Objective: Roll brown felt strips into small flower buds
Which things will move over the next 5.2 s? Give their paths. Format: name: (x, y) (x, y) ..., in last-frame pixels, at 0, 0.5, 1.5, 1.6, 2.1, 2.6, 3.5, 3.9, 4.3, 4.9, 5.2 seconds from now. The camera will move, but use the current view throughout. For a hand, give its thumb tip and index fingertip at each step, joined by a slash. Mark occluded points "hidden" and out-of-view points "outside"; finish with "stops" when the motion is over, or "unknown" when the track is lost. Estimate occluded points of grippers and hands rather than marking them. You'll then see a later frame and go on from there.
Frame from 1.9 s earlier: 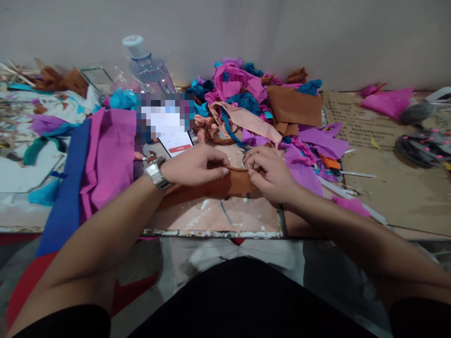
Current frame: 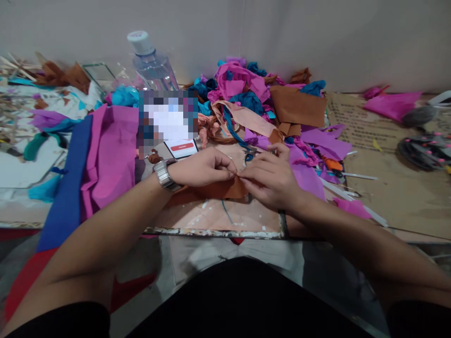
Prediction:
long brown felt strip: (231, 190) (231, 189) (238, 187) (239, 186) (245, 186) (245, 187) (241, 188) (238, 185) (238, 187) (234, 190) (234, 190)
right hand: (244, 178)/(238, 178) (245, 181)/(237, 180) (245, 171)/(244, 173) (245, 171)/(244, 173) (246, 174)/(248, 176) (246, 175)/(247, 180) (246, 174)/(247, 177) (250, 171)/(251, 174) (249, 174)/(250, 176) (244, 175)/(244, 177) (245, 176)/(245, 177)

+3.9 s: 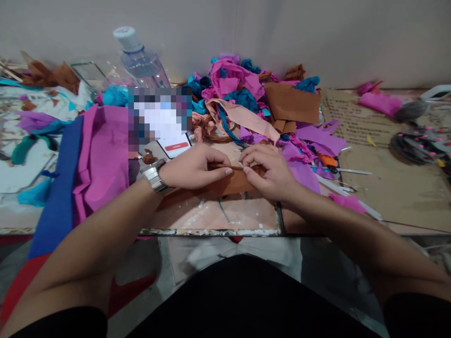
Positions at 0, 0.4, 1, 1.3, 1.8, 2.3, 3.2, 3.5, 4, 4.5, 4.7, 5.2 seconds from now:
left hand: (231, 173)/(224, 179) (230, 178)/(224, 181) (231, 176)/(224, 183) (232, 176)/(229, 179) (217, 163)/(214, 167) (230, 171)/(225, 170) (233, 175)/(230, 183) (234, 173)/(228, 181) (235, 173)/(227, 180) (236, 171)/(231, 178) (236, 174)/(232, 177) (235, 170)/(234, 174)
right hand: (245, 169)/(246, 172) (244, 172)/(245, 174) (240, 173)/(240, 175) (240, 174)/(241, 176) (242, 171)/(242, 173) (240, 172)/(240, 174) (240, 176)/(234, 176) (239, 176)/(234, 175) (238, 173)/(237, 174) (239, 171)/(239, 172) stops

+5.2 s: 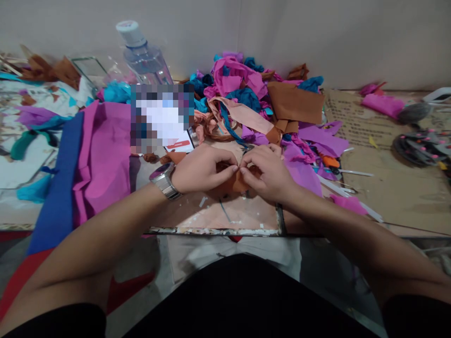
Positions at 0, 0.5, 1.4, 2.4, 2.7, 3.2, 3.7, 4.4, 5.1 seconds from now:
long brown felt strip: (237, 185) (241, 184) (236, 165) (235, 183) stops
left hand: (237, 169)/(235, 173) (239, 172)/(238, 173) (218, 154)/(224, 153) (232, 169)/(233, 171) (235, 172)/(232, 175) (236, 175)/(231, 180) (236, 175)/(230, 181) (234, 173)/(232, 179) (230, 172)/(226, 169)
right hand: (242, 170)/(243, 171) (245, 172)/(245, 173) (256, 161)/(256, 162) (248, 172)/(248, 173) (246, 173)/(247, 173) (242, 174)/(242, 175) (241, 173)/(241, 173) stops

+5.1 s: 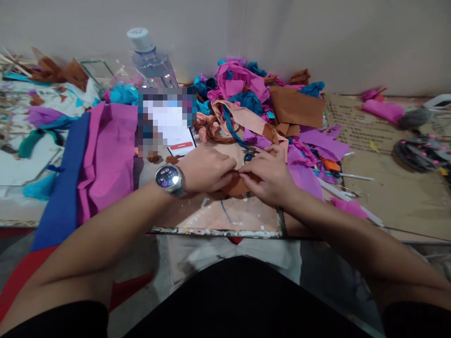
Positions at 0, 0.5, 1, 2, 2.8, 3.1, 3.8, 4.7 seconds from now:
left hand: (232, 173)/(228, 170) (230, 175)/(227, 174) (232, 177)/(229, 177) (241, 173)/(233, 179) (233, 171)/(232, 173) (236, 170)/(228, 174) (227, 162)/(232, 158) (236, 175)/(237, 180)

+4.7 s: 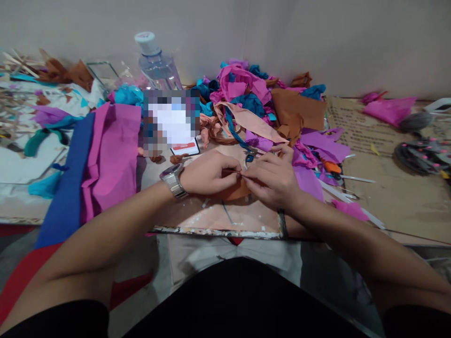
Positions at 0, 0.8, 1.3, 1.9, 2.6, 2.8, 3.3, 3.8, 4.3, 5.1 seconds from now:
left hand: (238, 176)/(238, 181) (242, 172)/(234, 180) (241, 174)/(237, 179) (242, 172)/(237, 177) (244, 173)/(238, 178) (245, 171)/(238, 178) (244, 172)/(239, 177) (245, 173)/(243, 173) (244, 173)/(243, 175) (239, 175)/(239, 174)

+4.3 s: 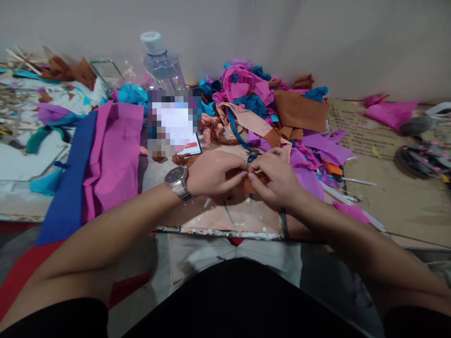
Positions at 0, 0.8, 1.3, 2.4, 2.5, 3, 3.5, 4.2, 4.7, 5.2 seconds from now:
long brown felt strip: (245, 187) (243, 189) (239, 179) (241, 185) (241, 186) (240, 189) (239, 190) (237, 190) (233, 189) (233, 187)
left hand: (247, 174)/(245, 175) (241, 175)/(241, 175) (233, 164)/(234, 166) (236, 173)/(232, 176) (236, 174)/(233, 177) (239, 175)/(238, 179) (240, 177)/(238, 182) (239, 179)/(240, 182) (235, 175)/(239, 180) (229, 177)/(234, 180)

